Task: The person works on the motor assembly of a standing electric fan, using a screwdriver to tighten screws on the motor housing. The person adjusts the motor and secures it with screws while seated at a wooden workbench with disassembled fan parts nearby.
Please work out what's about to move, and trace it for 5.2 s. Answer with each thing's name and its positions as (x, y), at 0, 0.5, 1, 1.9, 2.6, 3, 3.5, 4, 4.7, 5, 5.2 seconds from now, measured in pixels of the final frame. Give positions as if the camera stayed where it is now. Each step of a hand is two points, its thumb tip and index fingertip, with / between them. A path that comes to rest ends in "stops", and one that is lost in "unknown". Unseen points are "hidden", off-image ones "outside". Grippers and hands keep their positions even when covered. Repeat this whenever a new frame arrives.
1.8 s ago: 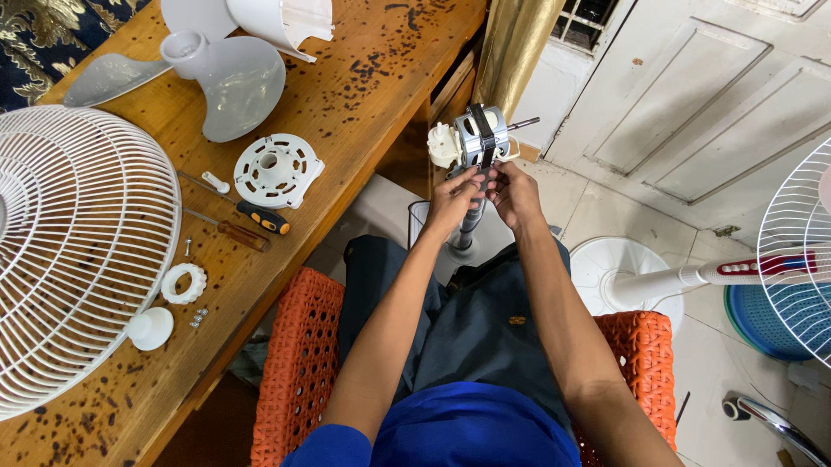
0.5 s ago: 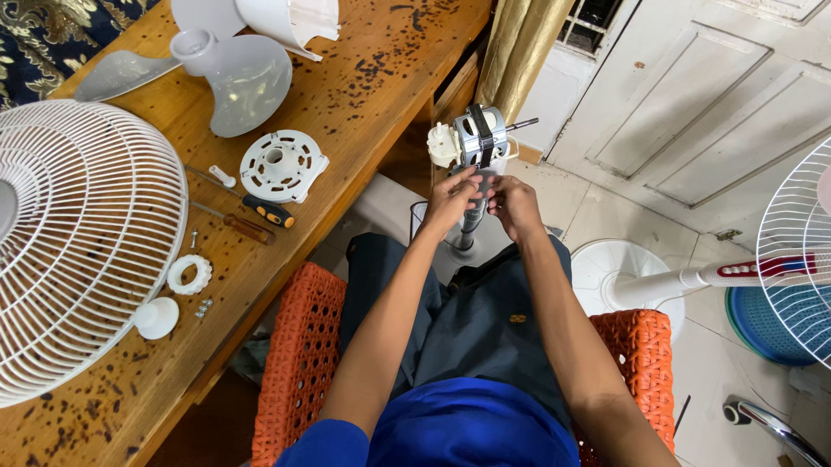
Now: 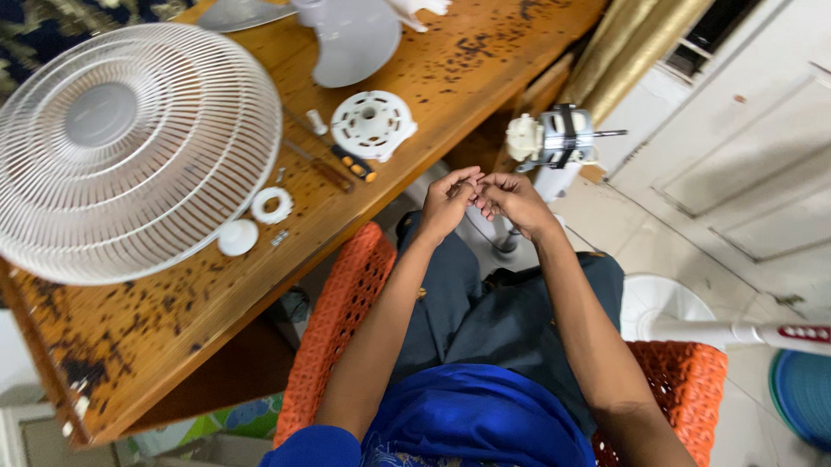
silver fan motor on its stand: (558, 136) (558, 136) (558, 136) (558, 136) (537, 134) (547, 129) (554, 123) (558, 136) (556, 140) (552, 155) (552, 155)
amber-handled screwdriver: (321, 167) (321, 167) (321, 167) (375, 106) (472, 158) (482, 167) (495, 167) (523, 129) (550, 182) (571, 196) (577, 193)
left hand: (472, 181)/(478, 170) (358, 171)/(361, 151) (333, 177)/(332, 160) (389, 178)/(382, 160) (487, 179)/(492, 178) (495, 188)/(498, 191) (505, 187)/(509, 188) (528, 149)/(531, 143) (552, 205)/(547, 196) (571, 220)/(562, 222) (573, 219)/(563, 221)
right hand: (482, 190)/(475, 191) (387, 158)/(382, 155) (344, 177)/(342, 154) (403, 136)/(406, 132) (534, 156)/(563, 133) (536, 148)/(568, 117) (546, 145)/(577, 111) (561, 157)/(578, 118) (572, 160)/(601, 136) (601, 178)/(580, 181) (573, 202)/(568, 194)

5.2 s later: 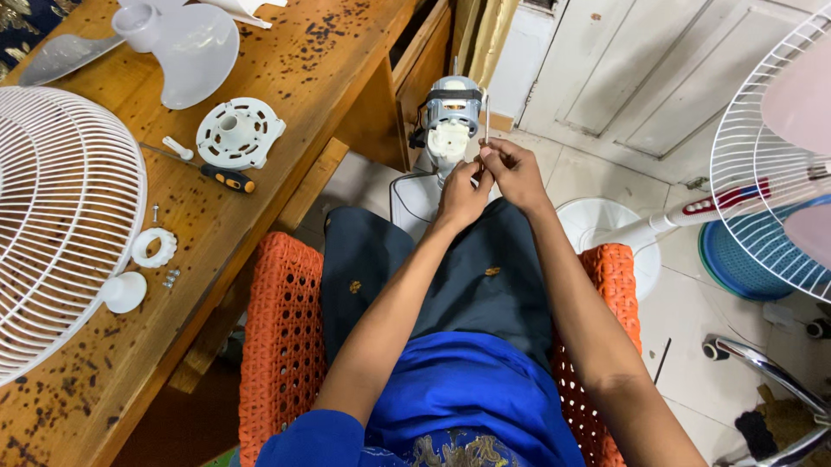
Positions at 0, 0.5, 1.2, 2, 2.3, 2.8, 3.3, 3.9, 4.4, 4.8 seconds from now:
silver fan motor on its stand: (453, 114) (464, 107) (452, 82) (455, 82) (456, 85) stops
amber-handled screwdriver: (487, 143) (491, 161) (470, 154) (471, 146) (468, 146) (470, 154) stops
left hand: (491, 170)/(484, 174) (484, 148)/(439, 85) (462, 112)/(442, 56) (468, 115)/(444, 57) (464, 111)/(434, 62) (464, 170)/(473, 180) (469, 177)/(475, 178) (474, 177)/(473, 175) (478, 179)/(475, 175) (482, 178)/(470, 171)
right hand: (487, 153)/(481, 147) (491, 158)/(488, 153) (471, 153)/(471, 144) (472, 144)/(467, 142) (460, 147)/(466, 144) (470, 141)/(457, 146) (471, 151)/(470, 143) (464, 152)/(468, 154) (469, 153)/(475, 153) (469, 155)/(475, 156)

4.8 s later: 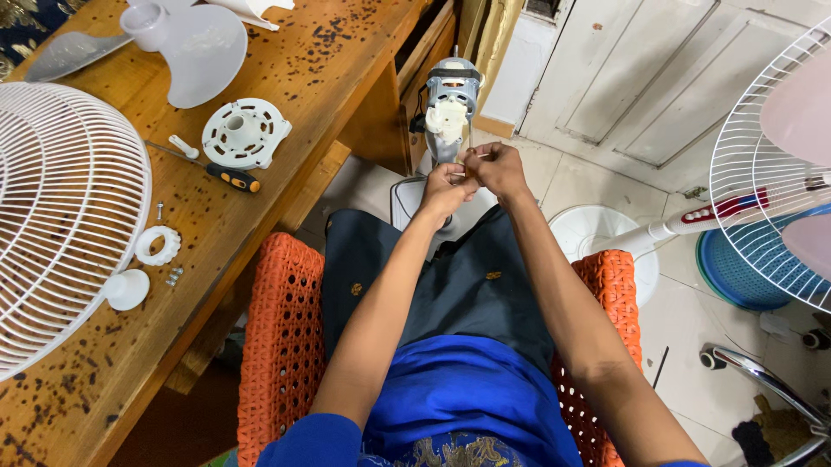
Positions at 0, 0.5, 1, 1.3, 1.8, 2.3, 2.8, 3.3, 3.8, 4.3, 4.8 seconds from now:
left hand: (481, 180)/(469, 173) (477, 181)/(463, 171) (477, 179)/(469, 175) (475, 177)/(469, 170) (477, 178)/(465, 168) (473, 173)/(469, 172) (472, 172)/(476, 172) (477, 174)/(478, 172) (480, 137)/(477, 146) (484, 90)/(489, 73) (465, 86)/(466, 85)

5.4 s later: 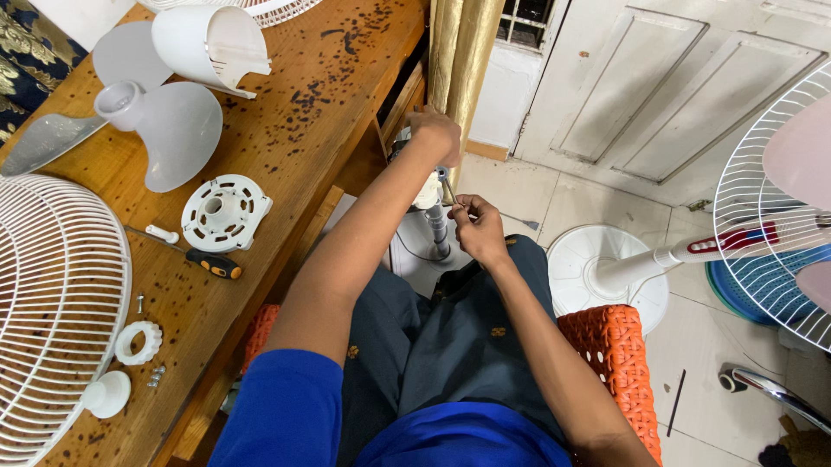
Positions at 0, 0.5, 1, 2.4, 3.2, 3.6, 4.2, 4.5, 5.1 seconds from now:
left hand: (446, 160)/(440, 135) (450, 177)/(442, 147) (453, 157)/(449, 138) (459, 161)/(442, 142) (460, 160)/(444, 141) (460, 160)/(444, 139) (458, 158)/(444, 139) (458, 156)/(445, 135) (461, 164)/(452, 140)
right hand: (455, 206)/(453, 201) (450, 210)/(457, 212) (445, 209)/(444, 210) (445, 207)/(443, 206) (448, 210)/(441, 211) (445, 197)/(438, 218) (444, 198)/(439, 205) (454, 198)/(446, 207) (448, 187)/(447, 201)

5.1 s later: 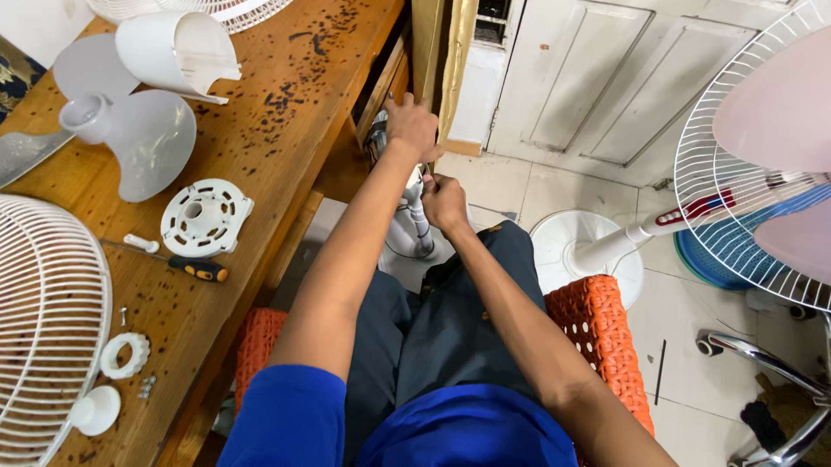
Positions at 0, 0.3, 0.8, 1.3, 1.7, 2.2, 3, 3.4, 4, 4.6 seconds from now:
amber-handled screwdriver: (430, 178) (428, 175) (434, 183) (432, 174) (430, 180) (427, 175) (434, 176) (476, 154) (427, 133) (450, 170)
left hand: (438, 153)/(427, 131) (432, 144)/(426, 128) (436, 144)/(427, 128) (429, 140)/(426, 130) (433, 143)/(425, 129) (425, 131)/(416, 113) (426, 123)/(414, 102) (420, 139)/(386, 108) (388, 177)/(377, 135) (420, 170)/(387, 150)
right hand: (427, 177)/(427, 191) (427, 176)/(424, 197) (427, 185)/(427, 190) (427, 171)/(422, 189) (429, 182)/(429, 183) (425, 180)/(424, 174) (436, 175)/(430, 191) (458, 154)/(465, 169) (425, 120)/(446, 145) (449, 154)/(438, 172)

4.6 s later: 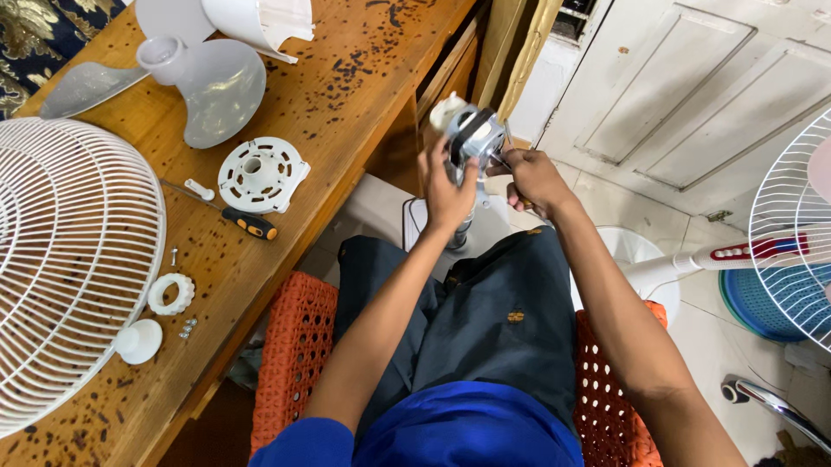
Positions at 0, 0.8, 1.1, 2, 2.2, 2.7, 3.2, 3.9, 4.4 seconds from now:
amber-handled screwdriver: (506, 166) (544, 149) (517, 159) (537, 160) (524, 153) (327, 155) (187, 219) (167, 239) (214, 230)
long silver screw: (174, 257) (174, 257) (174, 257) (174, 257) (174, 257) (174, 257) (174, 257) (156, 259) (187, 254)
left hand: (475, 161)/(444, 136) (479, 173)/(464, 120) (457, 165)/(446, 116) (460, 168)/(454, 145) (453, 176)/(450, 156) (337, 185)/(336, 170) (106, 299)/(107, 291) (109, 313)/(110, 302) (147, 309)/(130, 300)
right hand: (509, 149)/(492, 166) (524, 153)/(519, 148) (502, 166)/(494, 154) (520, 162)/(519, 157) (521, 163)/(515, 152) (331, 170)/(327, 158) (189, 238)/(194, 240) (169, 255)/(170, 246) (203, 251)/(211, 255)

